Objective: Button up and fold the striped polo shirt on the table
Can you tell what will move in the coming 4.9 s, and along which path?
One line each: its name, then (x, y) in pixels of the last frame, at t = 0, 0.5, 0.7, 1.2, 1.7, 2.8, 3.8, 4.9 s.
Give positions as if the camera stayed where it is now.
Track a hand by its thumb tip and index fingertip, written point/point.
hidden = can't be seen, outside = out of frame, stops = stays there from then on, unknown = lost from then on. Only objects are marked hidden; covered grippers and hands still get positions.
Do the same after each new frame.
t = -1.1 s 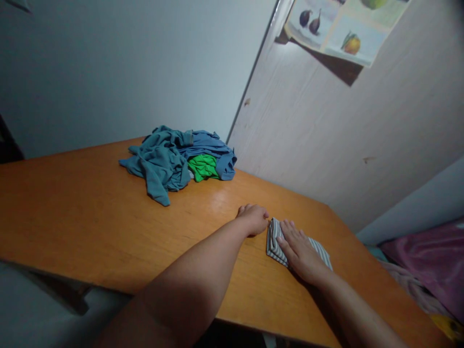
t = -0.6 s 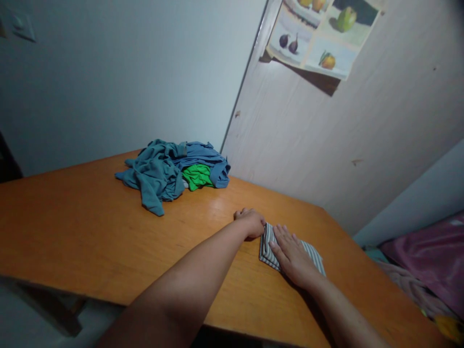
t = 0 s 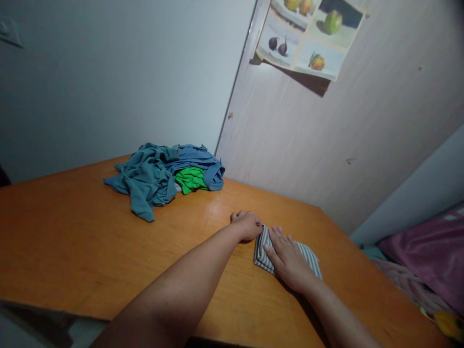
left hand: (261, 229)/(261, 231) (261, 230)/(262, 228) (261, 231)/(262, 230) (265, 227)/(262, 228) (262, 227)/(261, 228) (290, 255)/(281, 234) (318, 264)/(306, 244) (297, 262)/(282, 234)
right hand: (265, 249)/(269, 232) (266, 250)/(269, 232) (266, 250)/(268, 232) (265, 251)/(264, 232) (262, 257)/(262, 233) (289, 250)/(292, 239) unknown

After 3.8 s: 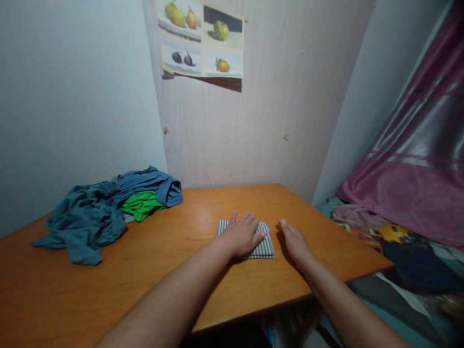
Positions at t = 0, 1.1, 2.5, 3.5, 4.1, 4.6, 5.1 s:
folded striped polo shirt: (246, 239) (246, 239) (242, 231) (263, 191) (263, 187) stops
left hand: (266, 236)/(260, 223) (253, 242)/(242, 223) (202, 232)/(201, 233) (202, 238)/(202, 233) (201, 239)/(201, 232) (201, 241)/(200, 232) (199, 243)/(199, 233)

